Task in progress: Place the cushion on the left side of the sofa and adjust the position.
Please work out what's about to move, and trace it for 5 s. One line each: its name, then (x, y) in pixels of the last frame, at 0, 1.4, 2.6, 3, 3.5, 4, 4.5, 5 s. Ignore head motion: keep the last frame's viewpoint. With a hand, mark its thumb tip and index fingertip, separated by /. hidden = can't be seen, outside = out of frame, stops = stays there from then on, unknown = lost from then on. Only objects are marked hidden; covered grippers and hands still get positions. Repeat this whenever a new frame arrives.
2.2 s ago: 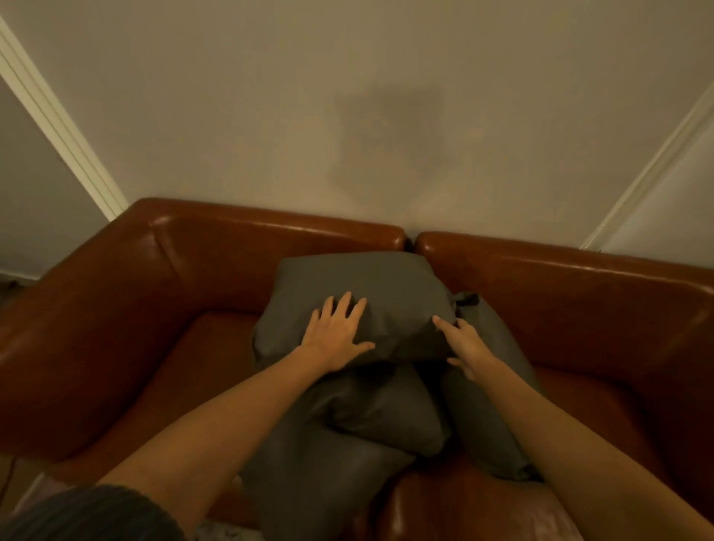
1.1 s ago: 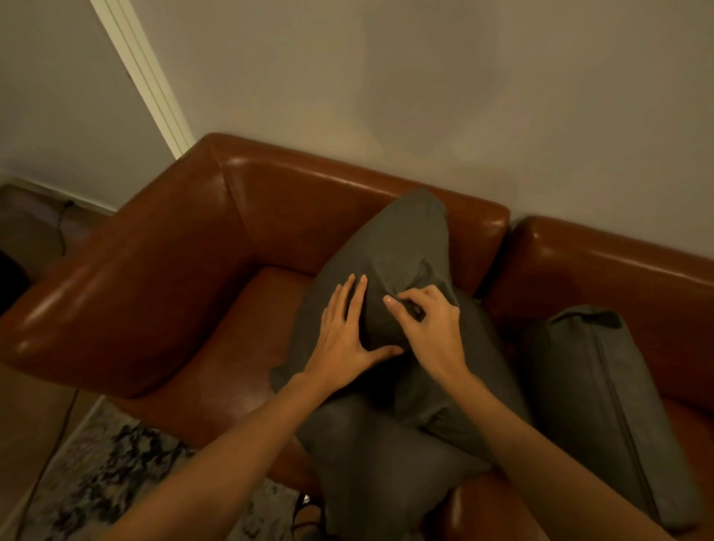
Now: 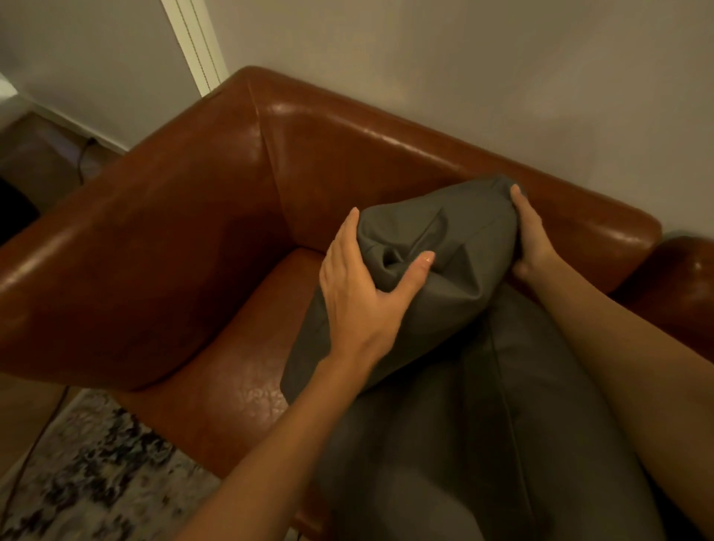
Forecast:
grey cushion: (413, 279) (246, 297) (216, 280) stops
grey cushion: (552, 429) (552, 429) (552, 429) (552, 429) (521, 406) (520, 402) (531, 389) (556, 373)
left hand: (430, 254)/(354, 205) (105, 302)/(105, 294) (103, 278)/(108, 262) (380, 321)/(388, 304) (584, 471)/(493, 409) (567, 433)/(493, 379) (488, 320)/(476, 311) (477, 282)/(476, 277)
right hand: (515, 187)/(513, 206) (270, 171)/(308, 176) (325, 231)/(335, 223) (505, 352)/(509, 331) (599, 440)/(606, 423) (586, 421)/(596, 394) (550, 466)/(598, 348) (566, 332)/(583, 272)

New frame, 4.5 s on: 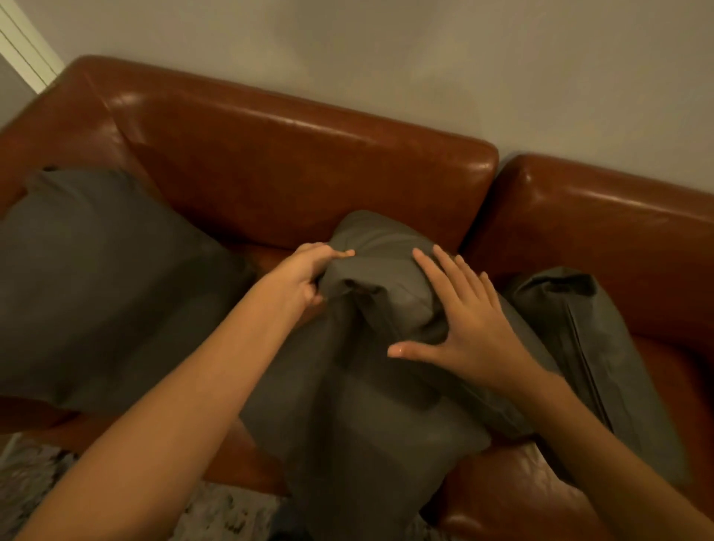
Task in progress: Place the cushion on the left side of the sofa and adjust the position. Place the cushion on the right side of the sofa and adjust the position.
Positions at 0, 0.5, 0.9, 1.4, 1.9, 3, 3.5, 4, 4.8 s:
grey cushion: (418, 307) (431, 288) (426, 232) (395, 199) (392, 196) (357, 216) stops
grey zippered cushion: (597, 363) (597, 363) (597, 363) (597, 363) (597, 363) (597, 363) (569, 388) (660, 343) (624, 329)
left hand: (353, 255)/(346, 251) (328, 223)/(337, 221) (332, 210)/(315, 202) (353, 175)/(297, 171) (359, 158)/(306, 157) (436, 300)/(428, 274) (490, 321)/(454, 300) (602, 287)/(556, 258) (603, 263)/(546, 257)
right hand: (393, 347)/(416, 251) (397, 245)/(409, 196) (380, 192)/(371, 177) (393, 155)/(414, 120) (434, 169)/(467, 130) (542, 376)/(569, 354) (620, 419)/(644, 424) outside outside

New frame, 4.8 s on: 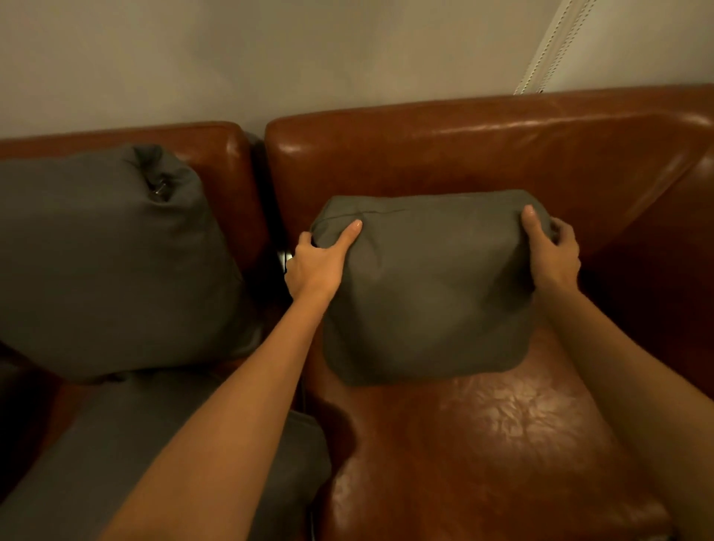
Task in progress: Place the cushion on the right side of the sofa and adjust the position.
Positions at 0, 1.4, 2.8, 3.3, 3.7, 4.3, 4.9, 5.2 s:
grey zippered cushion: (430, 284) (418, 282) (418, 282) (414, 281) (427, 274) (596, 300) (644, 356) (647, 363)
grey cushion: (167, 463) (231, 486) (317, 464) (284, 477) stops
left hand: (357, 220)/(319, 232) (59, 458)/(46, 448) (259, 438)/(222, 402) (336, 274)/(297, 274) (382, 238)/(339, 236) (621, 223)/(572, 212) outside/(694, 241) outside/(712, 251)
right hand: (528, 206)/(549, 214) (274, 469)/(327, 471) (348, 402)/(378, 378) (495, 232)/(526, 210) (534, 230)/(541, 225) outside outside outside

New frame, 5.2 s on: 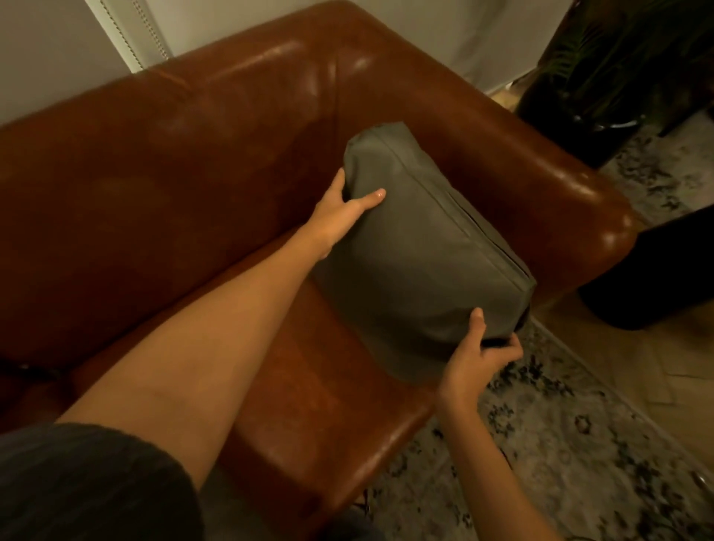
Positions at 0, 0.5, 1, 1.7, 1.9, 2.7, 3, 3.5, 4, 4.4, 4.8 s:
grey cushion: (200, 534) (200, 534) (217, 491) (232, 462) (231, 420) (194, 257) (212, 269) (178, 283) (159, 293) (132, 292) (132, 292)
left hand: (389, 189)/(349, 167) (213, 322)/(205, 298) outside outside outside outside outside outside outside outside (197, 278)/(208, 261)
right hand: (479, 311)/(507, 326) (344, 353)/(381, 361) (100, 471)/(160, 433) (119, 435)/(202, 414) (136, 388)/(225, 368) (164, 185)/(240, 196) (189, 187)/(255, 198) (168, 195)/(227, 199) (157, 206)/(217, 211) (205, 248)/(216, 239) (394, 274)/(393, 264)

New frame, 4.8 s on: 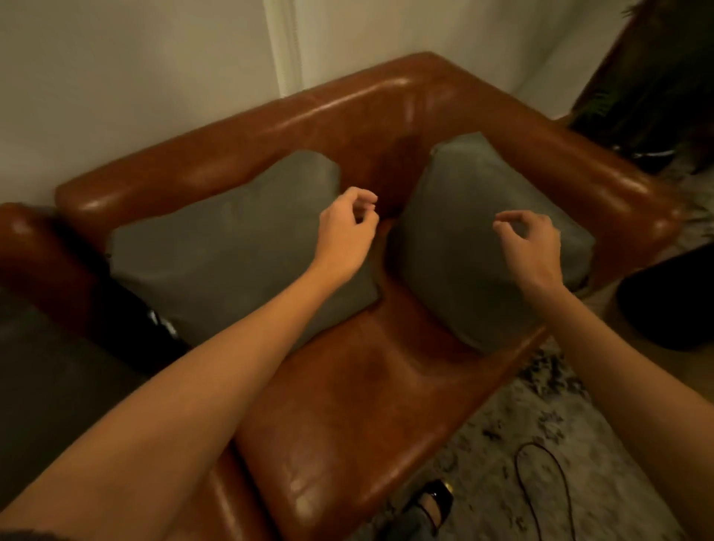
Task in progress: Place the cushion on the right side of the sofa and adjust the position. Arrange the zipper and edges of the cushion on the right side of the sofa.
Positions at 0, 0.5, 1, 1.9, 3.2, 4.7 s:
grey zippered cushion: (480, 243) (493, 238) (488, 236) (488, 245) (493, 245) (497, 251)
left hand: (369, 210)/(376, 200) (518, 186)/(485, 163) (523, 193)/(480, 162) (529, 197)/(522, 164) (558, 233)/(563, 205) (647, 253)/(595, 226)
right hand: (500, 220)/(495, 217) (565, 236)/(584, 226) (555, 238)/(580, 222) (605, 209)/(579, 224) (582, 265)/(593, 268) (624, 275)/(625, 285)

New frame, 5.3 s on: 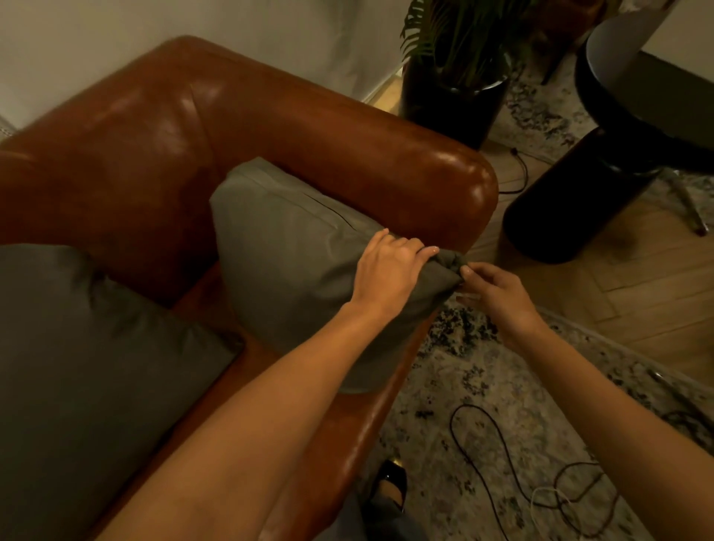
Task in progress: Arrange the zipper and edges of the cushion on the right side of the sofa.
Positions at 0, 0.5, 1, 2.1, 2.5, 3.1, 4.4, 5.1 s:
grey zippered cushion: (324, 277) (322, 277) (318, 279) (334, 272) (319, 270) (308, 275) (322, 285) (319, 276)
left hand: (431, 245)/(416, 256) (425, 245)/(415, 267) (433, 269)/(423, 254) (341, 226)/(337, 197) (236, 183)/(216, 186) (225, 172)/(234, 189) (230, 176)/(250, 199) (226, 152)/(251, 162)
right hand: (461, 267)/(453, 266) (446, 262)/(443, 258) (455, 249)/(440, 259) (457, 265)/(461, 263) (347, 198)/(342, 193) (247, 166)/(263, 161) (241, 194)/(260, 198) (257, 150)/(259, 157)

